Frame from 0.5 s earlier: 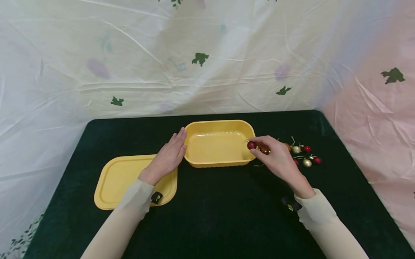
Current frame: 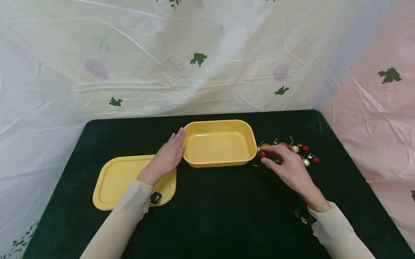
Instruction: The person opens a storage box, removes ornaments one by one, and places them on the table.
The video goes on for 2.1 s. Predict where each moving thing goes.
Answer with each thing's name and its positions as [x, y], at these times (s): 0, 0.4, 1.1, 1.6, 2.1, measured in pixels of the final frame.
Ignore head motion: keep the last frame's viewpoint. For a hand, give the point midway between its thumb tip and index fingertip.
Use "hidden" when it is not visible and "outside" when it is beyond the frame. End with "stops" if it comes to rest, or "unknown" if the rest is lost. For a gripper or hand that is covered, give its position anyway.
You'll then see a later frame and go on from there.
small red ball ornament: [262, 154] [270, 163] [274, 175] [274, 179] [274, 179]
right hand: [262, 154] [269, 163] [275, 174] [274, 179] [275, 179]

